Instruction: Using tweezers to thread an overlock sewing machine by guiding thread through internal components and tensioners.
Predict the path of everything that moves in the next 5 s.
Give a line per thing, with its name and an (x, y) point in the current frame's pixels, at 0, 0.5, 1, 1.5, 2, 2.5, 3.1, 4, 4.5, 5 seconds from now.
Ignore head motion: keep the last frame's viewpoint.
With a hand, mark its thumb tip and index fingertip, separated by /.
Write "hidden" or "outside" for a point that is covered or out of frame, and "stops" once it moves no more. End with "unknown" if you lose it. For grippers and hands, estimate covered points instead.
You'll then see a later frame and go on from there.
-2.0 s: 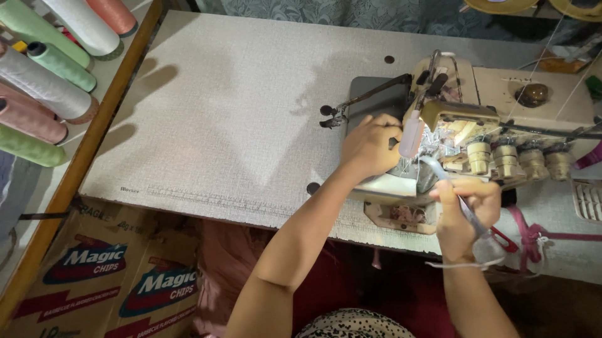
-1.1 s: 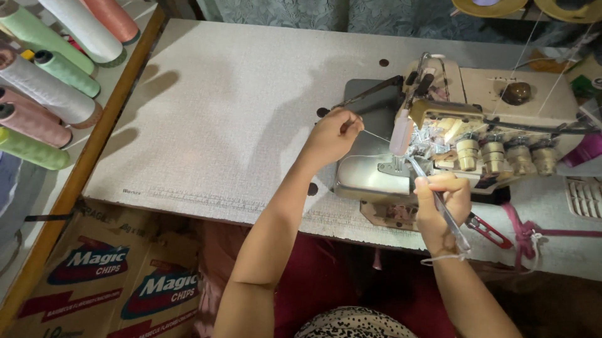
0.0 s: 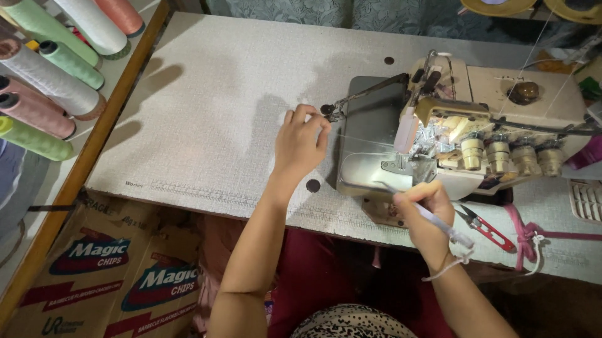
metal tweezers with white cord: (425, 213) (429, 199) (421, 189) (424, 191) (424, 190) (424, 188) (423, 190) (435, 199) stops
left hand: (323, 131)/(325, 129) (331, 170)/(341, 166) (337, 181)/(345, 174) (337, 182)/(346, 173) (337, 182)/(345, 173) (337, 182)/(345, 174) (337, 182)/(345, 173) (396, 142)/(395, 140) (397, 147)/(396, 144) (387, 143)/(391, 136)
right hand: (392, 196)/(404, 202) (392, 197)/(397, 190) (390, 188)/(399, 185) (394, 189)/(405, 185) (392, 192)/(403, 189) (395, 190)/(406, 187) (392, 191)/(401, 189) (419, 173)/(424, 189) stops

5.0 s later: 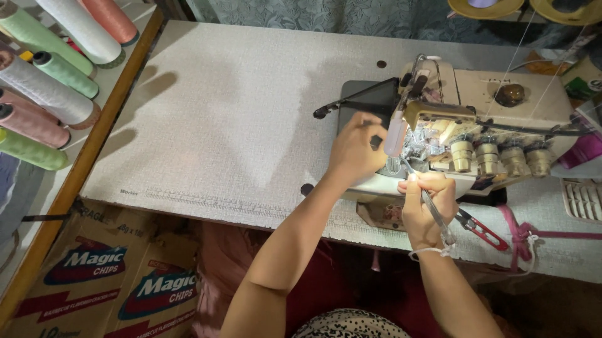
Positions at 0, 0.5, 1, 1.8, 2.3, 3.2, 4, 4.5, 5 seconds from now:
left hand: (380, 146)/(383, 139) (389, 147)/(388, 146) (391, 146)/(390, 146) (388, 149)/(384, 150) (386, 151)/(381, 155) (387, 148)/(388, 143) stops

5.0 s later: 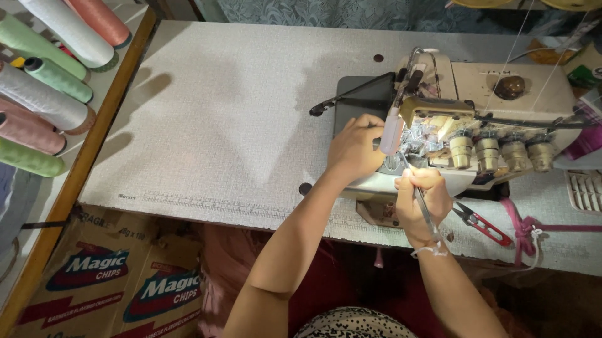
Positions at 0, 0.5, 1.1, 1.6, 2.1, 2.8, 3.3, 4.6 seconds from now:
metal tweezers with white cord: (420, 200) (421, 200) (418, 202) (419, 199) (438, 193) (427, 198) (427, 194) (431, 199)
left hand: (386, 145)/(387, 142) (386, 145)/(387, 142) (387, 145)/(386, 142) (388, 146)/(387, 140) (385, 146)/(383, 142) (367, 139)/(361, 141) (360, 139)/(352, 142) (375, 150)/(378, 139)
right hand: (409, 167)/(409, 184) (410, 166)/(410, 184) (406, 166)/(405, 185) (407, 167)/(407, 182) (407, 168)/(418, 179) (405, 168)/(412, 180) (409, 163)/(412, 179) (422, 161)/(417, 179)

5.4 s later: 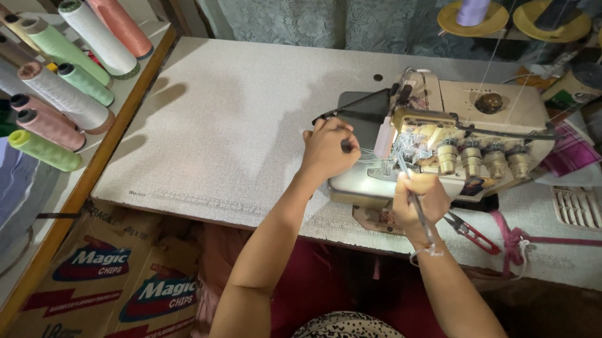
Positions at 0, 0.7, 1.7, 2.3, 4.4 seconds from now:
metal tweezers with white cord: (416, 202) (414, 202) (601, 253) (555, 188) hidden
dark metal presser foot arm: (351, 104) (351, 104) (351, 104) (351, 104) (377, 120)
left hand: (354, 150)/(352, 150) (358, 153)/(354, 155) (350, 177)/(360, 156) (304, 156)/(304, 147) (357, 154)/(368, 147)
right hand: (404, 169)/(402, 187) (401, 169)/(399, 187) (578, 225)/(577, 231) (561, 182)/(567, 157) (476, 125)/(482, 121)

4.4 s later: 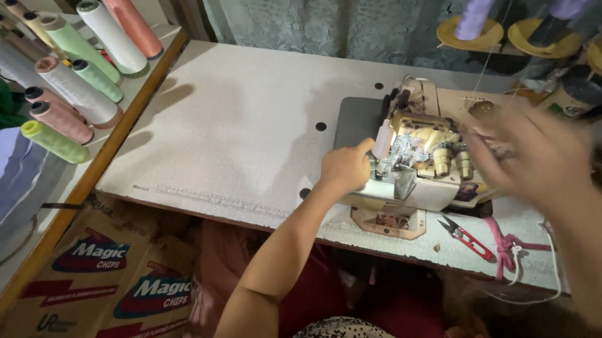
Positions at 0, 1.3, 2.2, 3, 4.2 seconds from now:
left hand: (359, 158)/(371, 152) (363, 170)/(373, 162) (364, 135)/(368, 97) (372, 124)/(356, 97) (351, 156)/(345, 139)
right hand: (473, 133)/(479, 130) (398, 83)/(420, 65) (378, 315)/(373, 314) (378, 311)/(373, 308) outside

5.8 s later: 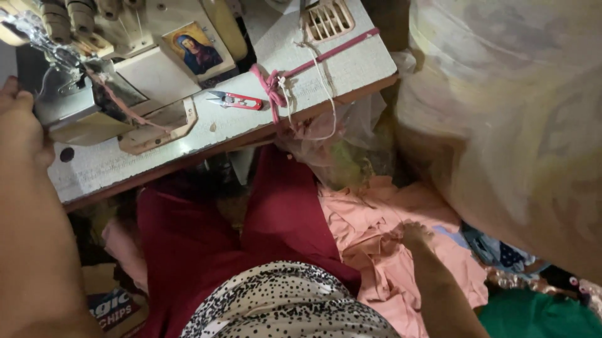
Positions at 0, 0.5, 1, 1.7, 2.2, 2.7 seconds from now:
salmon pink fabric: (400, 255) (407, 241) (399, 214) (410, 129) (408, 88) (408, 88)
right hand: (393, 236)/(400, 225) (342, 258)/(349, 254) (411, 203)/(408, 204) (386, 203)/(394, 189) (381, 199)/(382, 195) (392, 208)/(387, 205)

